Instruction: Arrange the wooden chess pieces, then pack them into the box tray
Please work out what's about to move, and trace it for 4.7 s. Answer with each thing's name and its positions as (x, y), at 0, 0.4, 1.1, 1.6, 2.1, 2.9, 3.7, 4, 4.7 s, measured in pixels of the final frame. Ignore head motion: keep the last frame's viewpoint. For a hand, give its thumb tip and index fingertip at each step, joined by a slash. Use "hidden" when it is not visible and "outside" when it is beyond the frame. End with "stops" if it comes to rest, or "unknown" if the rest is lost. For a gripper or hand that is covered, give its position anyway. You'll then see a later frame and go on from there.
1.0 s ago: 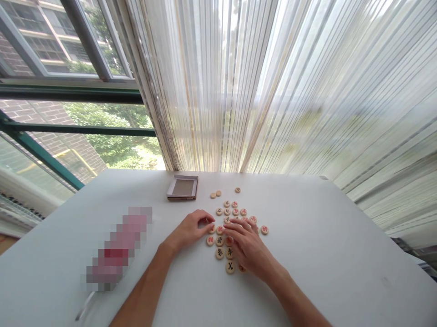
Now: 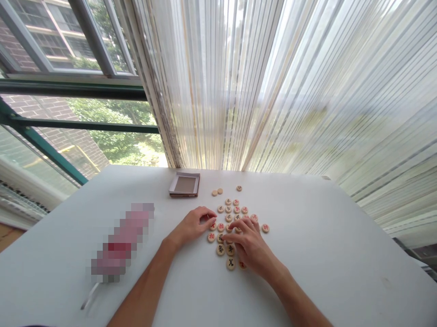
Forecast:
round wooden chess piece with black character: (220, 191) (220, 191) (220, 191) (220, 191) (220, 191) (219, 191) (232, 195) (241, 209) (240, 213)
left hand: (215, 220)/(217, 218) (215, 219)/(217, 217) (215, 219)/(217, 217) (215, 218)/(217, 217) (213, 211)/(214, 213) (219, 194)/(220, 189) (235, 198)/(237, 193) (244, 213)/(243, 208) (241, 211)/(238, 211)
right hand: (236, 237)/(222, 239) (236, 244)/(220, 249) (237, 244)/(220, 250) (246, 239)/(229, 249) (249, 220)/(239, 215) (270, 194)/(268, 193) (264, 198)/(262, 194) (245, 218)/(242, 208) (243, 218)/(239, 210)

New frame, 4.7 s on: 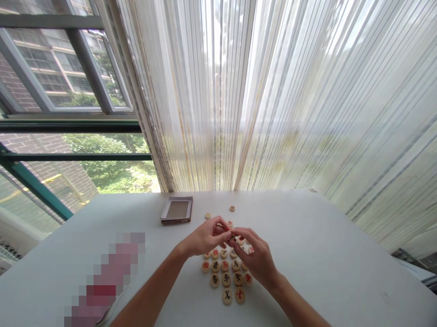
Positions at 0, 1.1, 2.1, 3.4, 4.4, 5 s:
round wooden chess piece with black character: (231, 236) (215, 230) (219, 253) (219, 253) (217, 256) (222, 257)
left hand: (233, 234)/(230, 234) (218, 228)/(218, 224) (221, 262)/(224, 245) (219, 260)/(224, 243) (223, 257)/(222, 254) (223, 259)/(226, 254)
right hand: (235, 242)/(231, 233) (238, 238)/(235, 230) (225, 257)/(223, 254) (226, 254)/(224, 251) (223, 262)/(215, 253) (224, 262)/(216, 251)

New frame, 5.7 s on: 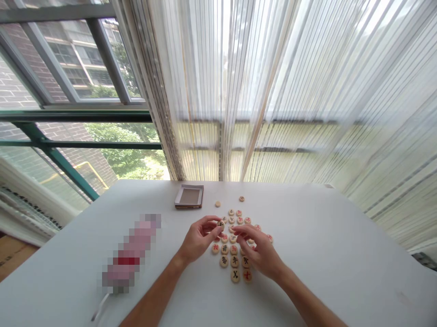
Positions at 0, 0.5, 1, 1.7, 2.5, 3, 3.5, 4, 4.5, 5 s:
round wooden chess piece with black character: (221, 224) (232, 237) (244, 224) (256, 214) (222, 229) (213, 219) (213, 221) (215, 228) stops
left hand: (222, 229)/(222, 221) (231, 242)/(232, 234) (224, 232)/(224, 225) (218, 226)/(220, 224) (223, 230)/(223, 229) (216, 225)/(215, 215) (215, 222)/(215, 219) (219, 223)/(219, 223) stops
right hand: (240, 237)/(233, 230) (235, 240)/(233, 236) (244, 229)/(242, 222) (260, 215)/(254, 210) (245, 229)/(241, 223) (255, 222)/(250, 219) (256, 222)/(250, 219) (258, 221)/(252, 218) (258, 220)/(253, 217) (260, 218)/(256, 215)

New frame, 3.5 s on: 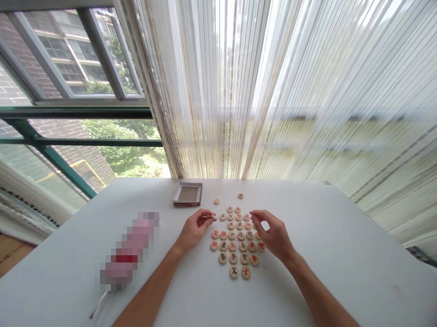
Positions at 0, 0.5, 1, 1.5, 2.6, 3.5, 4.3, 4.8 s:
round wooden chess piece with red character: (216, 202) (216, 202) (216, 202) (216, 202) (225, 200) (233, 224) (234, 229) (223, 216)
left hand: (214, 219)/(213, 216) (218, 220)/(218, 220) (217, 221)/(218, 220) (216, 219)/(217, 219) (226, 204)/(228, 200) (225, 220)/(234, 225) (234, 231)/(236, 229) (222, 219)/(224, 213)
right hand: (254, 218)/(249, 216) (256, 217)/(251, 214) (257, 216)/(252, 214) (259, 215)/(254, 212) (258, 214)/(254, 211) (242, 232)/(235, 223) (238, 236)/(232, 227) (246, 228)/(240, 220)

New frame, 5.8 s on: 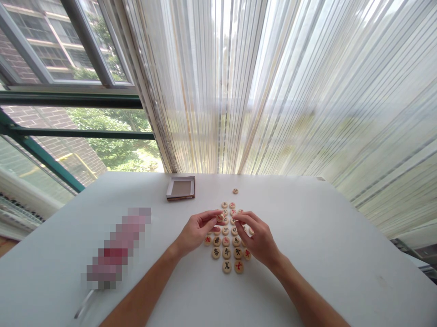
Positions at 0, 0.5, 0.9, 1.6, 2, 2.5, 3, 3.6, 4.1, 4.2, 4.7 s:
round wooden chess piece with red character: (221, 216) (226, 222) (239, 217) (240, 216) (240, 215) (237, 216) (239, 216) (232, 222) (227, 226) (226, 226) (221, 217)
round wooden chess piece: (225, 222) (225, 222) (225, 222) (219, 221) stops
left hand: (218, 219)/(224, 212) (221, 222)/(223, 218) (214, 227)/(228, 217) (212, 224)/(222, 218) (210, 221)/(219, 218) (211, 220)/(220, 217) (206, 217)/(215, 216) (218, 223)/(224, 219) (226, 228)/(225, 222) (227, 227)/(225, 221) (221, 218)/(223, 213)
right hand: (239, 224)/(232, 219) (235, 227)/(228, 220) (242, 218)/(238, 217) (244, 217)/(236, 213) (244, 218)/(237, 213) (240, 220)/(236, 214) (240, 220)/(236, 215) (233, 226)/(230, 225) (232, 227)/(224, 221) (232, 228)/(223, 220) (238, 220)/(233, 212)

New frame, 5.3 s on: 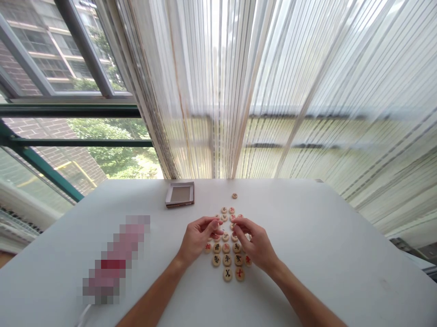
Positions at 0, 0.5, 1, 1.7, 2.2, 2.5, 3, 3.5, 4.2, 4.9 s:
round wooden chess piece with red character: (219, 223) (222, 223) (232, 224) (237, 221) (238, 221) (237, 223) (238, 221) (238, 220) (234, 223) (224, 226)
left hand: (217, 221)/(220, 220) (223, 229)/(226, 217) (217, 229)/(221, 223) (210, 225)/(211, 221) (211, 227)/(212, 221) (210, 225)/(218, 220) (209, 229)/(220, 220) (209, 229)/(220, 224) (217, 232)/(219, 217) (217, 236)/(217, 217)
right hand: (236, 227)/(231, 223) (236, 227)/(231, 222) (237, 228)/(230, 223) (243, 221)/(236, 215) (241, 222)/(237, 218) (238, 224)/(236, 222) (241, 222)/(235, 218) (240, 224)/(236, 218) (237, 225)/(230, 222) (227, 224)/(226, 226)

